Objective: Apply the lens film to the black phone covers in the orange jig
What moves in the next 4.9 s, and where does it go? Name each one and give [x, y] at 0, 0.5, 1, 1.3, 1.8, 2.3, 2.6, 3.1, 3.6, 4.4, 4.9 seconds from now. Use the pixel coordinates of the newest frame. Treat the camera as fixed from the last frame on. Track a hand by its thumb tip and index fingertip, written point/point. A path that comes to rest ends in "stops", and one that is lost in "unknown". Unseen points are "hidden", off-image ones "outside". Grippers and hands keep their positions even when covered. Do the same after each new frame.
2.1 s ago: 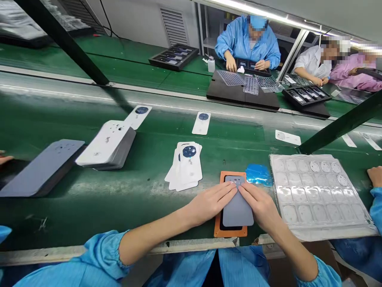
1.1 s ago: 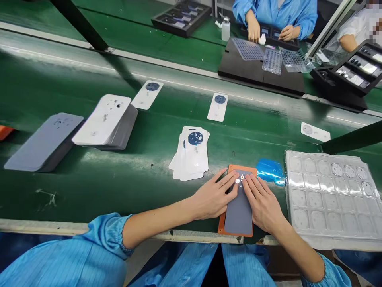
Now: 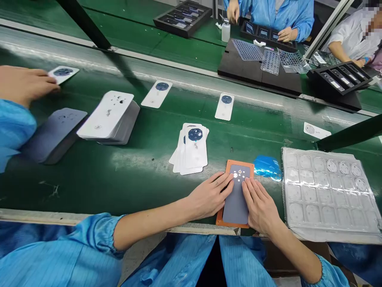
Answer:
white phone back cover with grey inside: [237, 195] [238, 197] [287, 190] [293, 191] [294, 204] [299, 203] [288, 165] [275, 153] [301, 120] stops
white phone back cover with grey inside: [225, 106] [225, 106] [225, 106] [225, 106] [225, 106] [225, 106] [225, 106] [225, 106] [225, 106] [237, 132] [239, 109]
left hand: [226, 199]/[234, 184] [224, 202]/[237, 183] [258, 187]/[256, 186] [274, 199]/[275, 197] [278, 208]/[284, 214] [276, 207]/[281, 213] [260, 173]/[254, 169] [253, 173]/[251, 165] [223, 108]/[220, 105] [232, 134]/[238, 128] [238, 123]/[234, 118]
right hand: [250, 207]/[243, 184] [251, 201]/[242, 184] [268, 190]/[271, 174] [281, 188]/[271, 169] unknown

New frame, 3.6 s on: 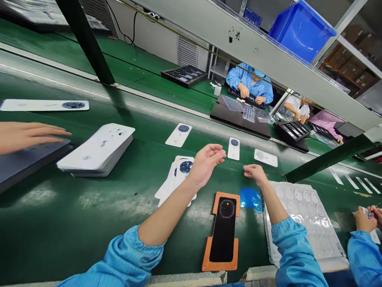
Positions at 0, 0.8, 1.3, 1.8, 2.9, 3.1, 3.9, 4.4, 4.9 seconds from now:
white phone back cover with grey inside: [234, 148] [236, 171] [229, 152] [212, 138] [239, 168] [240, 169] [222, 165] [233, 227] [229, 228]
round camera lens film: hidden hidden [302, 196] [287, 193] [229, 209] [229, 209] [229, 209] hidden hidden
left hand: [226, 152]/[222, 148] [227, 169]/[231, 164] [232, 160]/[228, 156] [219, 145]/[216, 142] [243, 171]/[248, 170] [243, 173]/[248, 167] [225, 166]/[229, 167] [225, 218]/[235, 214] [220, 216]/[226, 211]
right hand: [246, 162]/[251, 163] [246, 171]/[244, 170] [303, 193]/[305, 194] [286, 195]/[284, 190] [249, 173]/[248, 173] [249, 173]/[247, 174] [257, 193]/[257, 197] [246, 218]/[236, 210] [240, 219]/[231, 210]

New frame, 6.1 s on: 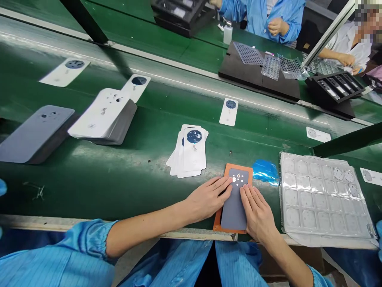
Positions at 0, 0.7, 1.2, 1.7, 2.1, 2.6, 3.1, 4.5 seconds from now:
white phone back cover with grey inside: [235, 200] [262, 177] [262, 179] [262, 176] [261, 178] [261, 179] [281, 160] [288, 155]
round camera lens film: hidden [253, 176] [253, 177] [252, 179] [251, 180] [259, 179] [272, 178] [269, 159]
left hand: [224, 198]/[232, 189] [251, 184]/[259, 169] [250, 185]/[256, 173] [248, 186]/[254, 173] [247, 189]/[253, 177] [246, 184]/[255, 176] [276, 180]/[268, 172] [266, 159]/[262, 158]
right hand: [249, 209]/[240, 189] [265, 186]/[265, 183] [266, 185]/[264, 186] [263, 186]/[263, 187] [265, 185]/[262, 187] [264, 185]/[261, 186] [300, 196]/[289, 187] [268, 163]/[267, 161]

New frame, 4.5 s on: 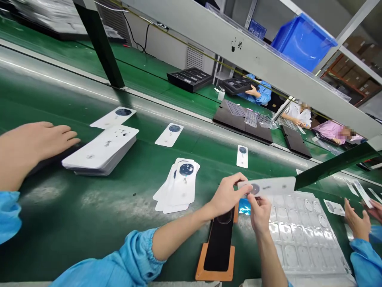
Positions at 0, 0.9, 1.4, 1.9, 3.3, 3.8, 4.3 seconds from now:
white phone back cover with grey inside: [267, 187] [290, 172] stops
white phone back cover with grey inside: [242, 156] [245, 154] [241, 170] [212, 148] [241, 177] [242, 177] [243, 183]
left hand: [251, 189]/[248, 188] [221, 157]/[220, 152] [240, 180]/[236, 181] [229, 159]/[224, 158] [245, 181]/[249, 179] [245, 181]/[249, 177] [246, 185]/[252, 177]
right hand: [253, 194]/[252, 192] [244, 161]/[249, 156] [304, 201]/[304, 200] unknown

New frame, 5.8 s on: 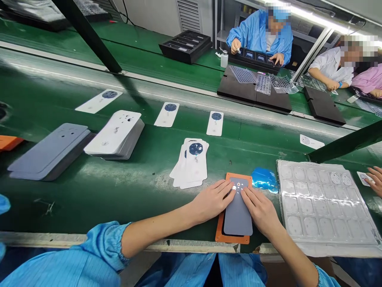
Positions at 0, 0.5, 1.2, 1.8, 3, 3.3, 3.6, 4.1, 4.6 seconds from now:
white phone back cover with grey inside: [238, 208] [236, 213] [236, 208] [291, 204] [288, 134] stops
white phone back cover with grey inside: [215, 123] [215, 123] [215, 123] [215, 123] [225, 123] [228, 122] [240, 160] [237, 135] [238, 114]
left hand: [228, 197]/[234, 192] [225, 207]/[234, 194] [225, 213]/[236, 196] [264, 205]/[264, 204] [178, 119]/[178, 135] [192, 125]/[197, 125] [237, 157]/[235, 161] [233, 142]/[228, 141] [250, 135]/[248, 115]
right hand: [250, 202]/[240, 193] [250, 212]/[240, 192] [252, 217]/[241, 200] [283, 209]/[273, 197] [226, 135]/[238, 126] [233, 132]/[239, 123] [262, 160]/[261, 154] [357, 170]/[359, 168] [340, 169]/[342, 170]

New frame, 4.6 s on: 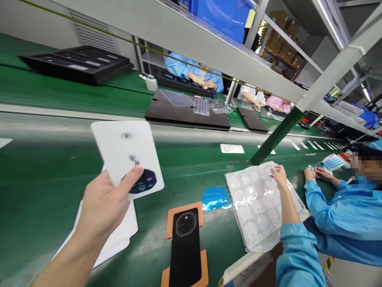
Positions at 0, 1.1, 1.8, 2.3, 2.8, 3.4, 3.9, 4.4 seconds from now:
white phone back cover with grey inside: [128, 158] [50, 219] [93, 231] [111, 230] [130, 187] [170, 268] [174, 259] [174, 252]
round camera lens film: [270, 171] [176, 232] [176, 232] [176, 232] [176, 232] hidden hidden hidden
left hand: [166, 168]/[169, 145] [172, 182]/[180, 188] [182, 196]/[193, 180] [186, 202]/[193, 180] [157, 176]/[173, 175] [173, 247]/[190, 231] [170, 245]/[184, 230] [171, 250]/[184, 230]
right hand: [270, 165]/[271, 166] [192, 204]/[189, 201] [193, 187]/[193, 185] [195, 186]/[194, 186] [221, 180]/[219, 182] [205, 233]/[191, 226] [204, 233]/[191, 228] [202, 243]/[188, 227]

